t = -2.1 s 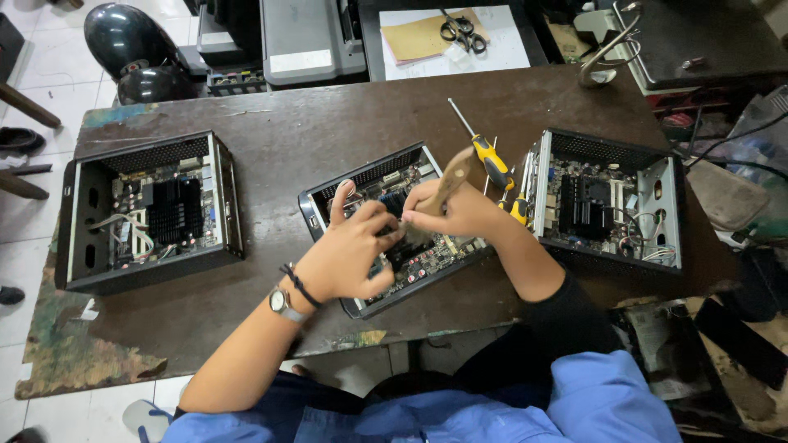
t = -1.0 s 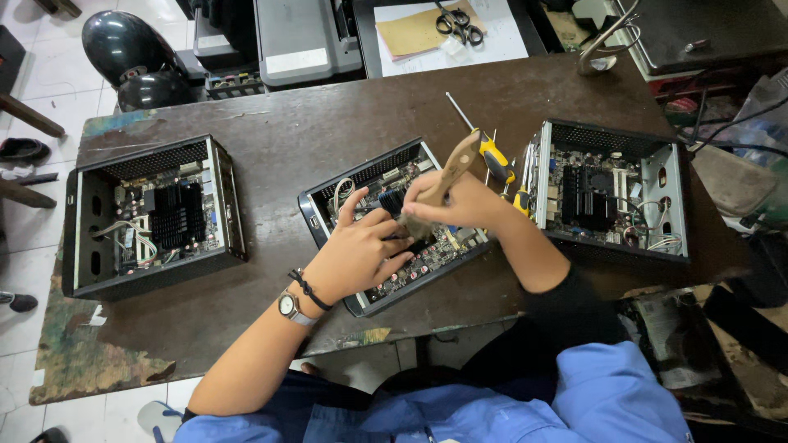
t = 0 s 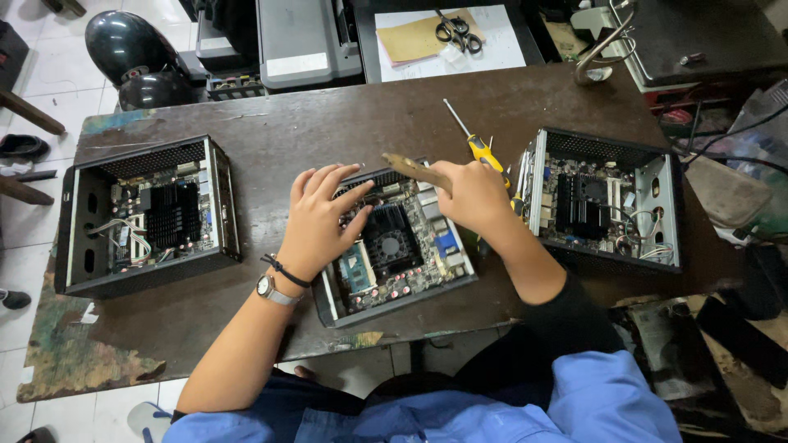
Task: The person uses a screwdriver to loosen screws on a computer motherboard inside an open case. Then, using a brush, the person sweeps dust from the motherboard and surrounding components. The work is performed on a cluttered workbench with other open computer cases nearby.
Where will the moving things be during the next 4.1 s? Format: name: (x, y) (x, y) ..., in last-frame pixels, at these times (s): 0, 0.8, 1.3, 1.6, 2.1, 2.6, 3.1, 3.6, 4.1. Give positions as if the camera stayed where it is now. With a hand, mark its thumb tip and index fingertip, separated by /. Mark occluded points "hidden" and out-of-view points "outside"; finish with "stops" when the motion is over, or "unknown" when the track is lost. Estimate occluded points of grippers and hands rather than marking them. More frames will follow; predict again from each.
wooden-handled paintbrush: (425, 174) (465, 159) (425, 184) (421, 191) (426, 212) (425, 198) (422, 224) (424, 209) (428, 209)
left hand: (368, 209)/(372, 187) (364, 214)/(359, 175) stops
right hand: (446, 191)/(433, 174) (440, 153)/(441, 171) (404, 177)/(414, 185) (401, 186)/(412, 193) (402, 198)/(416, 210) (404, 187)/(416, 201) (399, 227)/(419, 242) (402, 209)/(413, 218) (405, 209)/(422, 221)

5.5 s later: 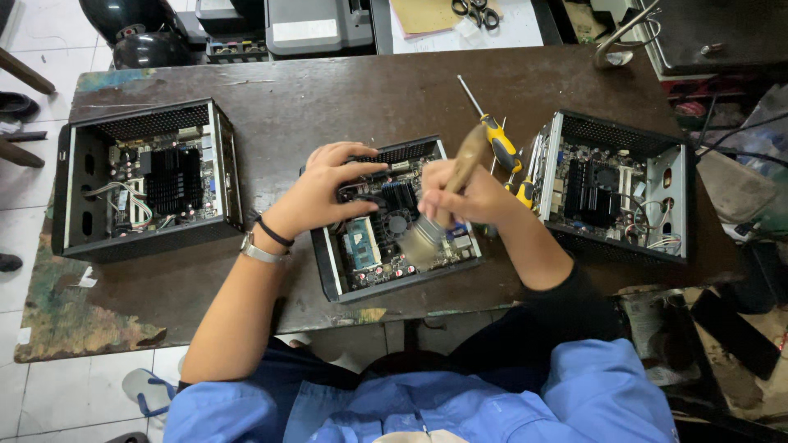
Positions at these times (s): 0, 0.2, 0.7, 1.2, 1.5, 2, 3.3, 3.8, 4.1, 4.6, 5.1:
wooden-handled paintbrush: (449, 191) (449, 176) (443, 186) (445, 192) (456, 197) (446, 171) (442, 176) (451, 178) (444, 171) (440, 165) (433, 174)
left hand: (377, 209)/(381, 171) (367, 193)/(372, 173) (365, 190)/(366, 184) (367, 190)/(366, 184) (365, 191)/(366, 183) (378, 210)/(368, 209) stops
right hand: (424, 196)/(431, 216) (427, 164)/(425, 186) (415, 180)/(419, 205) (417, 181)/(431, 210) (432, 194)/(441, 224) (425, 162)/(429, 175) (415, 166)/(424, 184) (423, 167)/(428, 174) (410, 181)/(416, 173) (410, 172)/(411, 179) (403, 179)/(402, 180)

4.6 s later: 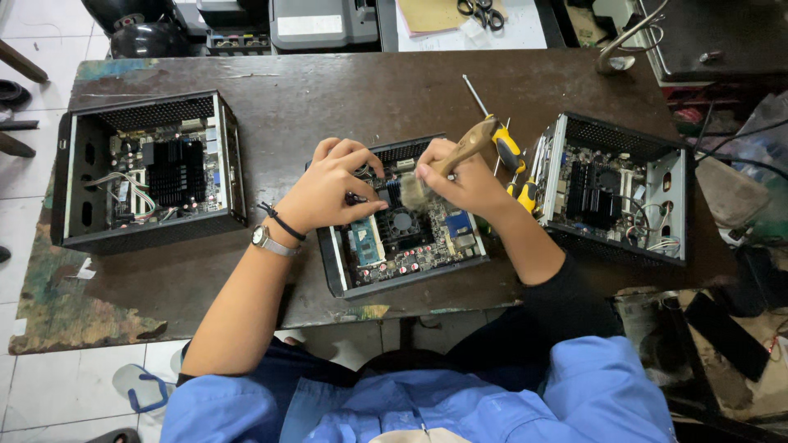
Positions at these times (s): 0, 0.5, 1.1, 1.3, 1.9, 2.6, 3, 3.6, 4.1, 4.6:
wooden-handled paintbrush: (448, 162) (441, 171) (446, 171) (440, 176) (453, 173) (446, 191) stops
right hand: (419, 168)/(418, 175) (412, 175)/(410, 176) (416, 179)/(413, 181) (408, 180)/(407, 178) (416, 181)/(424, 187) (424, 204)/(429, 213) (426, 206)/(424, 206) (427, 213)/(424, 214) (421, 202)/(432, 203) (425, 214)/(432, 219)

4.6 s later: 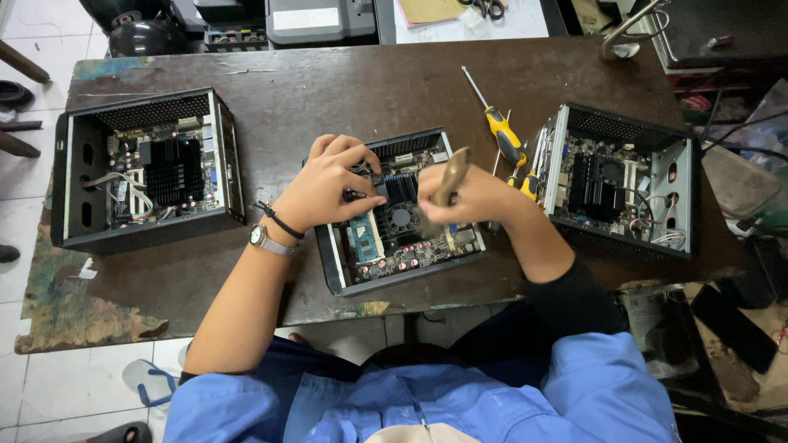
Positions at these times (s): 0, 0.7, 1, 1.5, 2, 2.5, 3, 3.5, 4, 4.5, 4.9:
wooden-handled paintbrush: (447, 190) (447, 186) (445, 182) (448, 185) (450, 178) (454, 167) (459, 160) (456, 155) (474, 138) (457, 152) (457, 152)
right hand: (423, 210)/(431, 215) (423, 204)/(432, 206) (416, 192)/(429, 196) (424, 206)/(434, 209) (423, 192)/(430, 196) (421, 165)/(424, 171) (427, 174)/(427, 166) (428, 172)/(428, 166) (438, 137)/(454, 131) (424, 161)/(431, 156) (427, 161)/(432, 155)

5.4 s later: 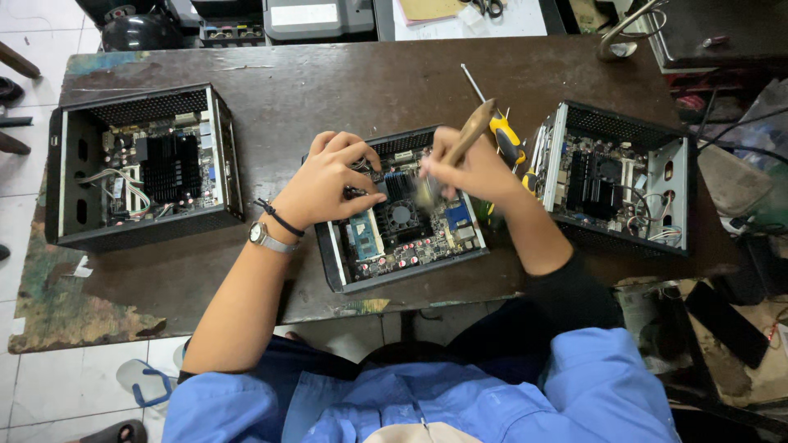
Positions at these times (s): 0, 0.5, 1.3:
wooden-handled paintbrush: (456, 153) (455, 182) (435, 135)
right hand: (422, 167)/(429, 164) (427, 202)/(429, 205) (405, 141)/(413, 150)

